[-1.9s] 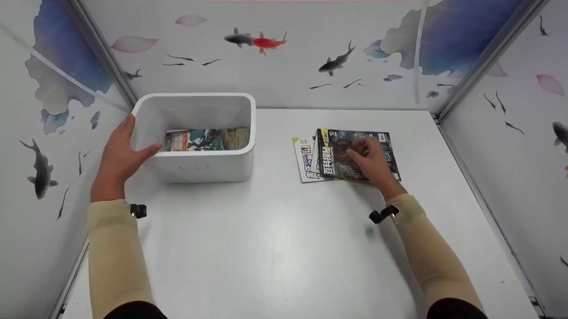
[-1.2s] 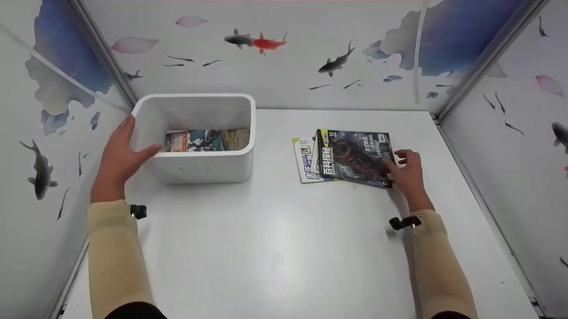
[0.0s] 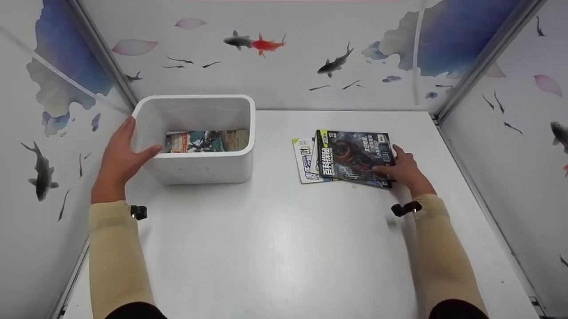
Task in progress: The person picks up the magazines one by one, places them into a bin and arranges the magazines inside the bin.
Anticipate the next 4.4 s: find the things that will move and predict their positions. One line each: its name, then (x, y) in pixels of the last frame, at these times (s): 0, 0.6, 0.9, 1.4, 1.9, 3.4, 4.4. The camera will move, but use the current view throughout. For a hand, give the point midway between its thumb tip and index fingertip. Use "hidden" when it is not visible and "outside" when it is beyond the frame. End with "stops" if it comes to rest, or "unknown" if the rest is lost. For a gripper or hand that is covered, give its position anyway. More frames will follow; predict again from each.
dark-covered magazine: (356, 158) (355, 158) (355, 158) (357, 159) (357, 159) (357, 157) (349, 146)

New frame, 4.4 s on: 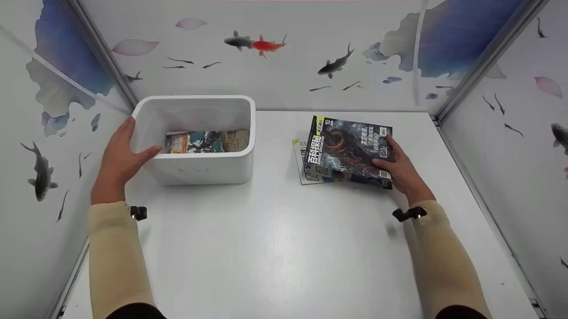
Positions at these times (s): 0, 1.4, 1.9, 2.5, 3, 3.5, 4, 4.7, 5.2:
dark-covered magazine: (350, 147) (342, 131) (338, 126) (333, 121) (329, 119) (321, 114) (312, 111) (307, 111) (307, 111)
right hand: (383, 148) (378, 134) (376, 130) (372, 123) (368, 121) (362, 116) (353, 112) stops

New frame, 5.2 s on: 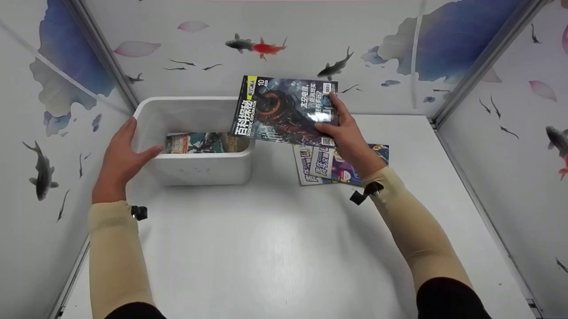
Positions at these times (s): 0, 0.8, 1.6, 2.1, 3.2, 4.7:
dark-covered magazine: (285, 110) (285, 110) (267, 109) (253, 108) (231, 115) (216, 118)
right hand: (327, 111) (326, 110) (307, 109) (293, 107) (268, 108) (252, 110)

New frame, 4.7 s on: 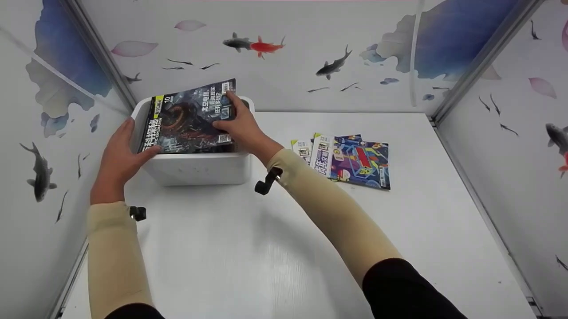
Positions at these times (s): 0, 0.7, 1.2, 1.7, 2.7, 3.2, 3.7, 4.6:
dark-covered magazine: (190, 119) (190, 121) (194, 126) (206, 142) stops
right hand: (226, 108) (224, 110) (220, 111) (224, 113) (299, 141) (336, 158) (361, 164) (387, 165)

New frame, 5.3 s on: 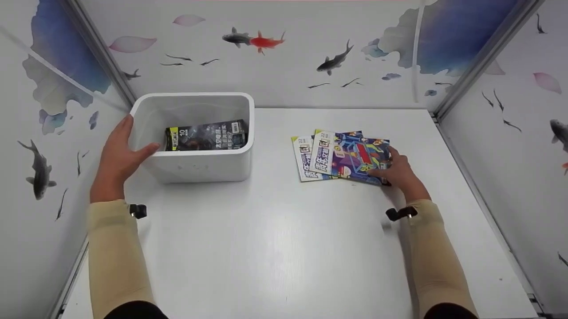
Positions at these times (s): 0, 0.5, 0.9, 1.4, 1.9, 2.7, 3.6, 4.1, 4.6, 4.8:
colorful purple and blue magazine: (351, 157) (350, 157) (352, 157) (349, 157) (348, 157) (347, 151) (342, 145) (341, 139) (338, 134) (339, 132)
right hand: (382, 159) (380, 163) (381, 161) (379, 158) (378, 159) (379, 154) (374, 146) (374, 142) (374, 137) (374, 136)

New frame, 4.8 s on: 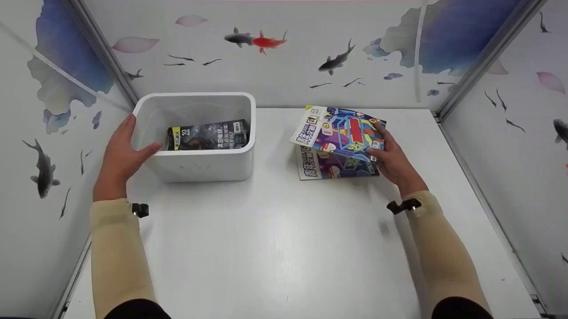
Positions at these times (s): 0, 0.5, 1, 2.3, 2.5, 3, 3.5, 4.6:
colorful purple and blue magazine: (338, 133) (340, 128) (337, 121) (305, 106) (297, 105) (281, 101) (282, 101) (250, 103)
right hand: (375, 136) (376, 132) (375, 128) (347, 110) (340, 107) (326, 102) (326, 102) (292, 101)

